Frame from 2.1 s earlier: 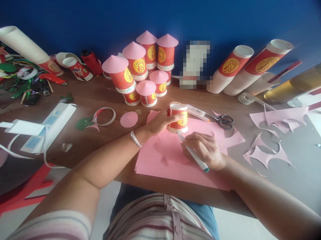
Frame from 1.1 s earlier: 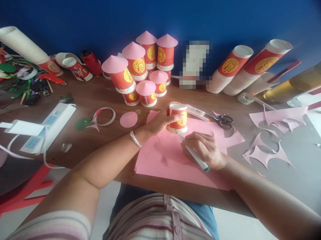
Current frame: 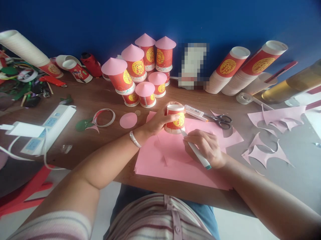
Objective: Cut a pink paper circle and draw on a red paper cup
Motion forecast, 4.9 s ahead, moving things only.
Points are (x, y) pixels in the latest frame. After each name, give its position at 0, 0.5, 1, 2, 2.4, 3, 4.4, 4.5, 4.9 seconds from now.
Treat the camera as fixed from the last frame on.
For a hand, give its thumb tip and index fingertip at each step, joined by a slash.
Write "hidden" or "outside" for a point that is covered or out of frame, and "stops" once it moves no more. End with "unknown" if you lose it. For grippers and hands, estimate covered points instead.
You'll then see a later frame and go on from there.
white marker with green end: (197, 152) (195, 151) (192, 154) (193, 154) (194, 153) (195, 157) (192, 158) (192, 158) (197, 154)
right hand: (188, 139)/(185, 141) (187, 138)/(183, 139) (184, 144)/(179, 146) (186, 143)/(182, 145) (187, 140)/(184, 144) (186, 144)/(183, 148) (184, 147)/(179, 150) (184, 147)/(179, 149) (187, 141)/(182, 140)

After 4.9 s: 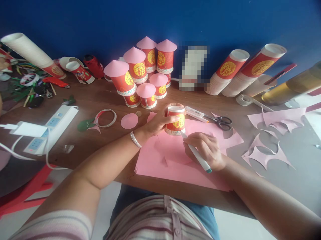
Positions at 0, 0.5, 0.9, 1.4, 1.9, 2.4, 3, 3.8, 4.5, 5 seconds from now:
left hand: (181, 118)/(183, 108) (183, 120)/(182, 111) (181, 118)/(183, 106) (183, 120)/(185, 113) (183, 120)/(187, 111) stops
right hand: (187, 142)/(183, 141) (185, 148)/(179, 148) (186, 141)/(185, 142) (189, 141)/(187, 145) (188, 142)/(188, 145) (189, 140)/(187, 141) (188, 140)/(189, 142) stops

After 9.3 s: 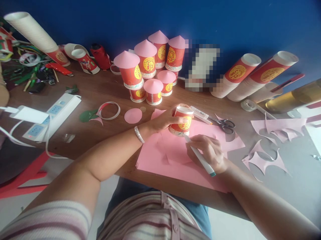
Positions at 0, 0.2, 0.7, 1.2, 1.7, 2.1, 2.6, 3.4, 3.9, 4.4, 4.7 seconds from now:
white marker with green end: (201, 157) (200, 156) (199, 155) (199, 160) (197, 156) (193, 149) (200, 158) (201, 153) stops
left hand: (190, 120)/(193, 111) (192, 121)/(195, 113) (190, 121)/(193, 114) (192, 122)/(192, 114) (184, 113)/(188, 104) (188, 116)/(188, 106) (186, 113)/(188, 104) (189, 116)/(193, 116) (188, 117)/(188, 117) (188, 117)/(190, 116) (188, 117)/(189, 114)
right hand: (190, 144)/(189, 146) (190, 143)/(188, 145) (189, 143)/(187, 144) (189, 147)/(185, 148) (190, 144)/(184, 144) (188, 142)/(183, 138) (188, 148)/(185, 143) (190, 140)/(189, 141) (189, 139)/(188, 139) (188, 140)/(187, 142) (188, 142)/(187, 143)

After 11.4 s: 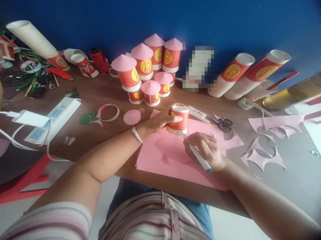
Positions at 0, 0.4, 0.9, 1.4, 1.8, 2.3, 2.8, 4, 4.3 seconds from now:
white marker with green end: (198, 155) (198, 154) (196, 153) (197, 151) (197, 153) (196, 160) (193, 160) (192, 160) (197, 156)
right hand: (187, 141)/(185, 143) (188, 140)/(186, 142) (186, 140)/(184, 141) (188, 138)/(186, 140) (188, 138)/(186, 141) (186, 146)/(183, 149) (185, 146)/(181, 152) (182, 150)/(179, 153) (188, 142)/(185, 143)

